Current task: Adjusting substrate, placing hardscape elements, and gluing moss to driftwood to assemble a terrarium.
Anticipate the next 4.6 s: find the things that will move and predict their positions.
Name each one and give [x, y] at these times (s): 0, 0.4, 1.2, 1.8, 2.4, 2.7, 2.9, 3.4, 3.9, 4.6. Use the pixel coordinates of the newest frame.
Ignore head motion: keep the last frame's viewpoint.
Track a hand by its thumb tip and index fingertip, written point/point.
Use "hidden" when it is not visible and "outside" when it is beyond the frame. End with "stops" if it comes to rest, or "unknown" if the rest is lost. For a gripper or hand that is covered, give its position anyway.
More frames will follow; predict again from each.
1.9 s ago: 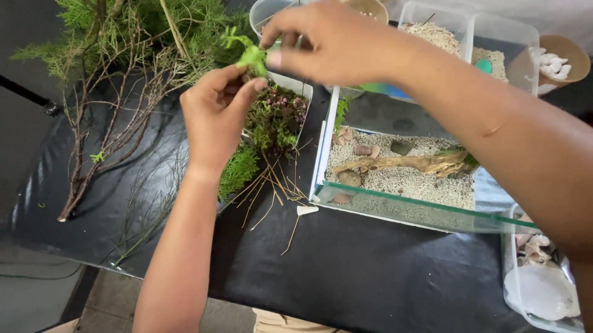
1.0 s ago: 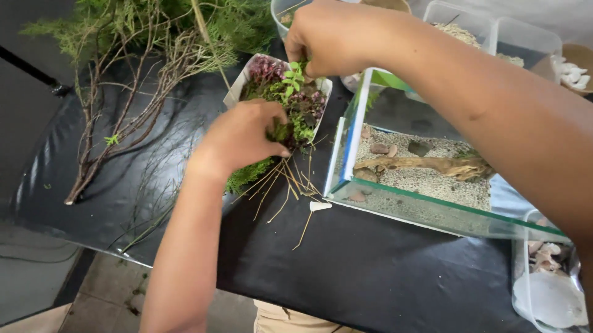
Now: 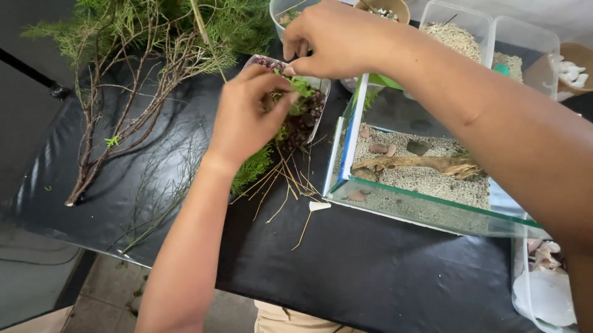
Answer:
small moss tuft: hidden hidden hidden hidden [282, 97] [279, 89] [279, 92] [285, 86] [385, 79] [508, 168]
left hand: [295, 94]/[293, 93] [265, 65]/[260, 64] [294, 139]/[301, 143] [292, 145]/[299, 151] [284, 100]/[285, 95] [279, 96]/[257, 84] [283, 91]/[252, 87] [288, 92]/[285, 93] [386, 75]/[373, 87] [487, 174]/[473, 175]
right hand: [291, 68]/[294, 61] [286, 51]/[291, 58] [293, 73]/[298, 73] [290, 78]/[296, 75] [293, 67]/[283, 53] [292, 72]/[286, 78] [287, 89]/[290, 90] [289, 80]/[293, 81] [389, 84]/[388, 85] [533, 162]/[538, 169]

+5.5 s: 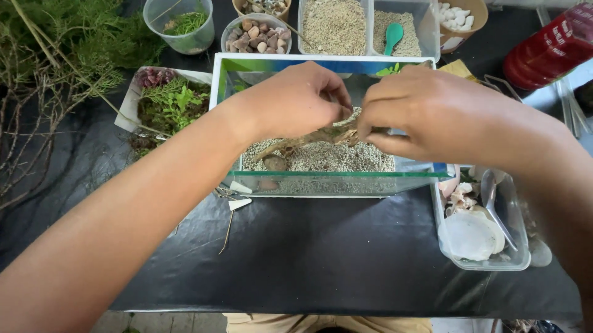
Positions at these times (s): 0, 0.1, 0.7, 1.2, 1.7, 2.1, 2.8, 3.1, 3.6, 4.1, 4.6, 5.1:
left hand: [334, 110]/[347, 121] [327, 107]/[346, 120] [337, 138]/[326, 133] [332, 127]/[329, 128] [340, 130]/[339, 135] [338, 130]/[319, 134] [342, 128]/[345, 141] [338, 128]/[345, 144] [335, 124]/[340, 137] [345, 121]/[339, 133] [349, 127]/[339, 135] [355, 129]/[349, 124]
right hand: [365, 133]/[369, 137] [367, 131]/[374, 136] [363, 117]/[366, 115] [371, 132]/[362, 112] [374, 133]/[376, 119] [374, 132]/[382, 120] [372, 134]/[374, 119] [371, 133]/[375, 118] [372, 134]/[372, 114] [375, 137]/[373, 107] [395, 102]/[387, 83] [393, 98]/[387, 96]

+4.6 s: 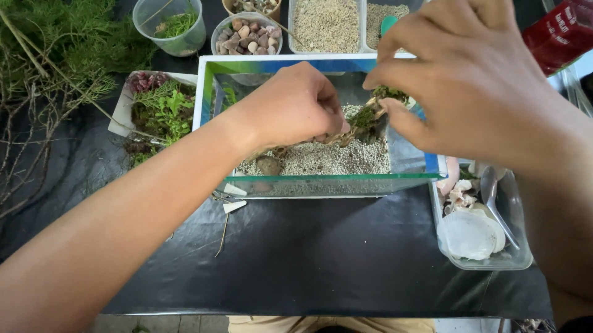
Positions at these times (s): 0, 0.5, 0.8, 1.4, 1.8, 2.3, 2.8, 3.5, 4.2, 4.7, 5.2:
white glue bottle: hidden hidden hidden hidden hidden hidden hidden [490, 78] [427, 122] [395, 120] [388, 121]
left hand: [338, 128]/[328, 137] [344, 129]/[338, 125] [345, 129]/[342, 130] [338, 113]/[343, 126] [343, 110]/[343, 118] [344, 108]/[340, 116] [342, 121]/[340, 121] [345, 129]/[337, 132] [335, 122]/[332, 132] [341, 124]/[330, 137] [343, 125]/[328, 139]
right hand: [384, 102]/[375, 82] [381, 98]/[375, 96] [397, 102]/[388, 103] [527, 138]/[515, 130] [552, 121]/[549, 119] [504, 127]/[508, 109] [418, 105]/[413, 88] [481, 86]/[493, 68] [418, 140]/[412, 99] [392, 136]/[379, 106] [384, 133]/[375, 109]

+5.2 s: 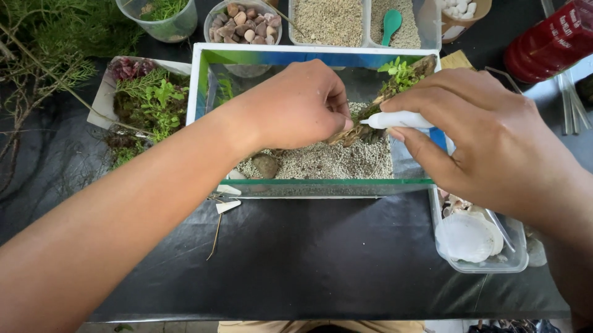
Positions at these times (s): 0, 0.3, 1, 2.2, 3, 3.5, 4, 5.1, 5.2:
left hand: [348, 122]/[332, 137] [348, 123]/[329, 137] [342, 121]/[331, 138] [352, 145]/[343, 126] [352, 143]/[344, 133] [346, 129]/[341, 136] stops

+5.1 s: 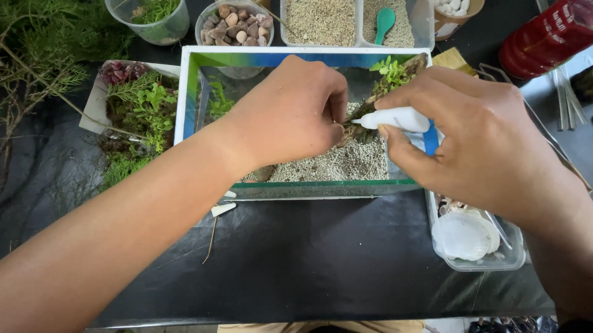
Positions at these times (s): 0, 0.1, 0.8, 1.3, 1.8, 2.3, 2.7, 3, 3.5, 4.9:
white glue bottle: [396, 119] [396, 119] [401, 117] [403, 93] [396, 94] [399, 98] [406, 72] [402, 52] [406, 39] [414, 58]
right hand: [387, 126]/[382, 109] [389, 123]/[384, 109] [395, 120]/[399, 105] [397, 107]/[407, 45] [392, 105]/[398, 60] [396, 107]/[399, 66] [401, 100]/[404, 63] [398, 96]/[405, 61] [399, 96]/[405, 59] [400, 102]/[409, 61]

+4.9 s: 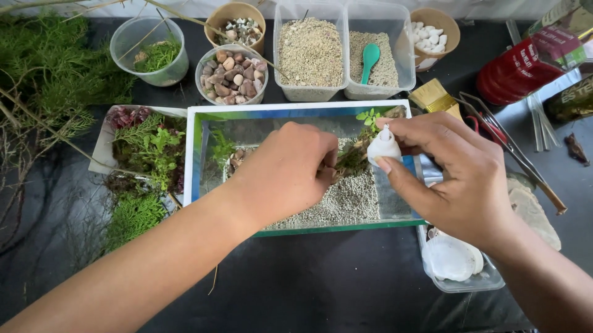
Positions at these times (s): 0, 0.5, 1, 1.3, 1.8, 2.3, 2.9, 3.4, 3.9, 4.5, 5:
white glue bottle: [384, 149] [388, 151] [421, 159] [483, 137] [431, 151] [429, 156] [429, 156] [429, 156] [429, 156] hidden hidden
feathery green sprig: [139, 132] [139, 132] [139, 132] [139, 132] [139, 132] [139, 132] [137, 132] [114, 109] [238, 137] [299, 163] [294, 182]
left hand: [318, 168]/[320, 178] [320, 172]/[324, 172] [276, 125]/[278, 133] [139, 129]/[139, 126] [135, 162]/[139, 165] [123, 155]/[122, 154] [112, 145]/[121, 130] [105, 124]/[103, 111] [210, 162]/[200, 127] [279, 170]/[268, 154] [284, 173]/[264, 154]
right hand: [381, 157]/[387, 124] [384, 157]/[386, 122] [419, 159]/[429, 133] [473, 140]/[492, 112] [428, 161]/[427, 142] [433, 169]/[448, 122] [347, 309]/[349, 304] [347, 293]/[348, 290] [438, 265]/[437, 257] [311, 175]/[290, 133] [298, 187]/[284, 146]

